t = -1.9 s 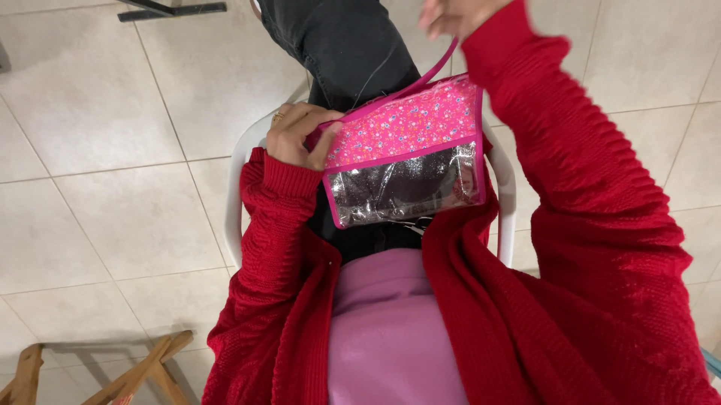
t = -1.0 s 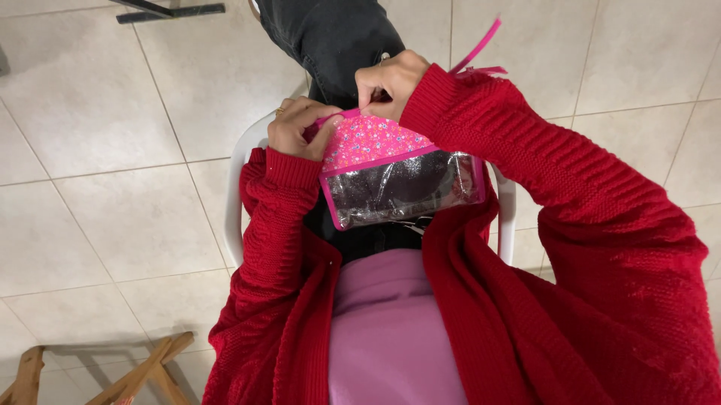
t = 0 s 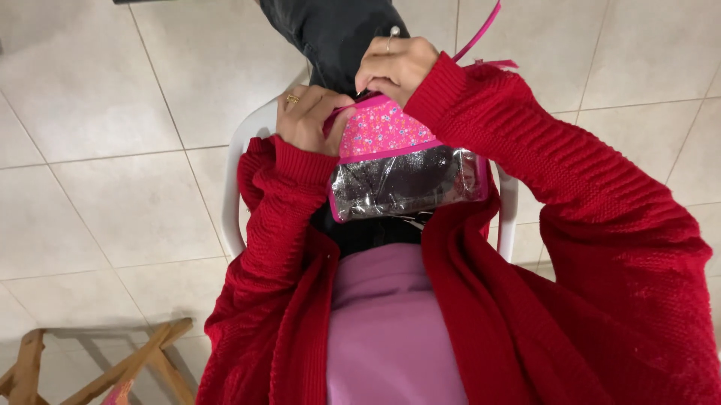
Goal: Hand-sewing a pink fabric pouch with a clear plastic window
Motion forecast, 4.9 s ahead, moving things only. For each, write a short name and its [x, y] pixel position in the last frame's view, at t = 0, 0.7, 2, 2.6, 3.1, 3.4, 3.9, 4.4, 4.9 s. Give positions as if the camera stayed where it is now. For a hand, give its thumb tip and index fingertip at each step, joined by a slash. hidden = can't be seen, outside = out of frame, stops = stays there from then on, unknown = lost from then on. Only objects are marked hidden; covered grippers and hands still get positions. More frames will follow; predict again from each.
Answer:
right hand: [363, 78]/[362, 92] [357, 81]/[362, 99] [358, 88]/[364, 101] [356, 94]/[358, 102] [354, 84]/[360, 96] [355, 86]/[361, 97] [351, 94]/[357, 107] [358, 90]/[357, 106] [383, 204]/[377, 203]

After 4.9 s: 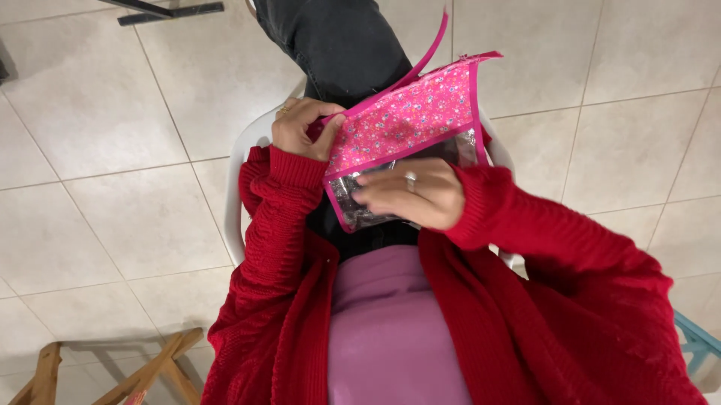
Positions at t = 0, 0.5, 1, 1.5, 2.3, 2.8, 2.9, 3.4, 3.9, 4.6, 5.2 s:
left hand: [343, 113]/[345, 112] [340, 113]/[347, 105] [339, 112]/[351, 103] [340, 98]/[346, 95] [355, 97]/[357, 99] [355, 100]/[356, 100] [356, 101]/[356, 98] [357, 104]/[358, 101] [356, 101]/[354, 103] [362, 104]/[359, 107] [359, 106]/[360, 105]
right hand: [372, 203]/[367, 202] [417, 189]/[413, 188] [364, 99]/[368, 100] [372, 85]/[374, 89] [370, 86]/[375, 91] [406, 96]/[385, 106] [399, 119]/[381, 123] [375, 122]/[369, 123] [374, 117]/[375, 140] [374, 117]/[368, 121] [374, 125]/[369, 128]

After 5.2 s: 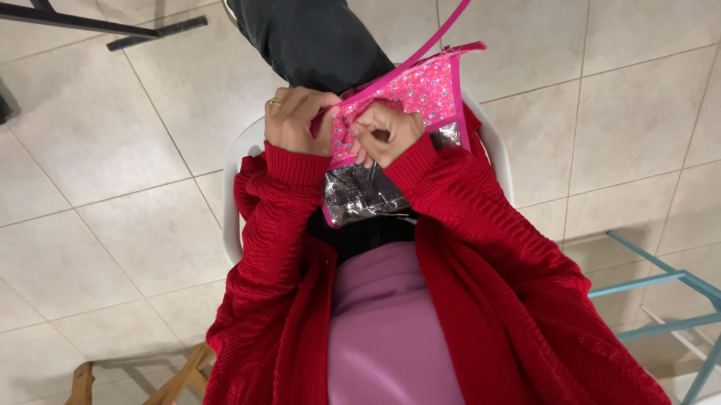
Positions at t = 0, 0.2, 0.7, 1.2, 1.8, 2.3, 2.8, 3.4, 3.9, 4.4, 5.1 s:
sewing needle with thread: [348, 121] [343, 95] [341, 85] hidden hidden hidden hidden [362, 88] [362, 86] stops
left hand: [339, 105]/[339, 105] [343, 108]/[345, 110] [337, 100]/[341, 107] [328, 97]/[342, 99] [351, 95]/[349, 93] [349, 97]/[352, 95] [354, 96]/[350, 92] [360, 95]/[353, 94] [355, 90]/[354, 97] stops
right hand: [356, 123]/[352, 127] [355, 117]/[351, 122] [341, 88]/[346, 92] [465, 6]/outside [357, 75]/[364, 78] [366, 85]/[368, 89] [363, 84]/[367, 85] [363, 84]/[367, 84] outside/[361, 12] [359, 65]/[364, 74] [359, 61]/[367, 79]

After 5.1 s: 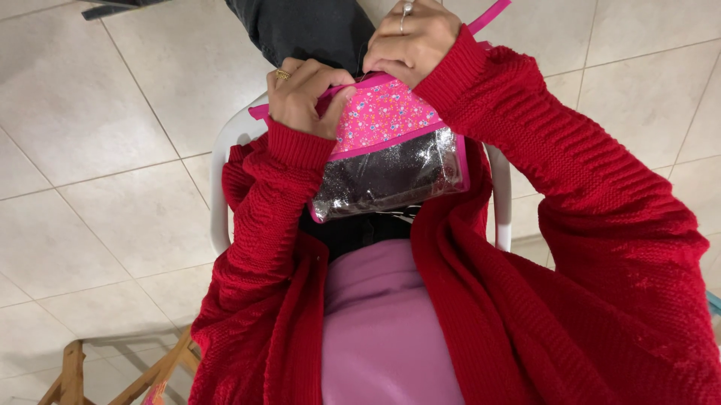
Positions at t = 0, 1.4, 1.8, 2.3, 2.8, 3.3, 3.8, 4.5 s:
left hand: [351, 83]/[350, 92] [350, 86]/[353, 92] [350, 85]/[350, 94] [338, 94]/[340, 92] [345, 103]/[345, 104] [334, 101]/[335, 97] [340, 86]/[346, 76] [354, 74]/[368, 77]
right hand: [358, 50]/[366, 70] [353, 54]/[360, 73] [357, 45]/[365, 67] [333, 84]/[340, 95] [356, 158]/[344, 164] [399, 220]/[380, 220] [386, 141]/[385, 144] [379, 115]/[386, 122]

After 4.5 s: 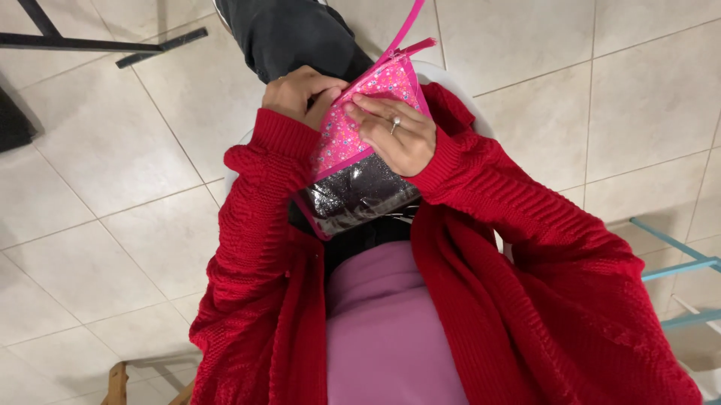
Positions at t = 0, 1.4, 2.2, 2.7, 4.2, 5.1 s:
left hand: [333, 88]/[347, 90] [333, 100]/[336, 98] [331, 93]/[339, 98] [336, 90]/[337, 95] [339, 100]/[342, 107] [329, 90]/[340, 94]
right hand: [353, 121]/[361, 128] [360, 70]/[361, 85] [359, 68]/[358, 82] [357, 106]/[360, 128] [353, 88]/[356, 95] unknown

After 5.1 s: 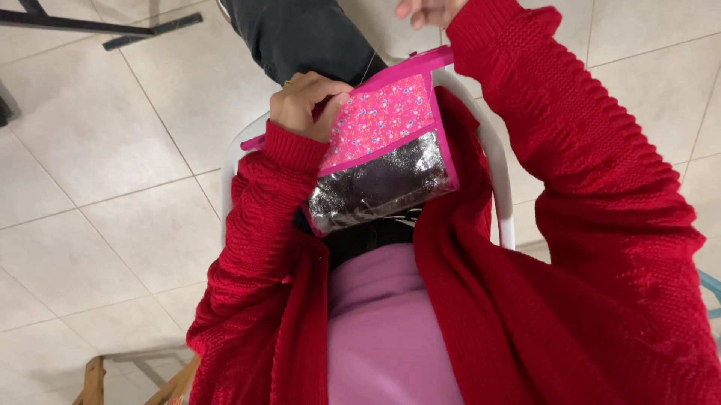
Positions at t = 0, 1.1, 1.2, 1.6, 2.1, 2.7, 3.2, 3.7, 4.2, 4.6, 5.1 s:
left hand: [341, 89]/[351, 93] [360, 81]/[366, 80] [353, 78]/[364, 76] [370, 87]/[366, 91] [362, 85]/[364, 91] [359, 87]/[368, 88] [359, 87]/[367, 88] [363, 86]/[367, 86] [357, 87]/[361, 87] [357, 85]/[362, 85] [364, 84]/[377, 84]

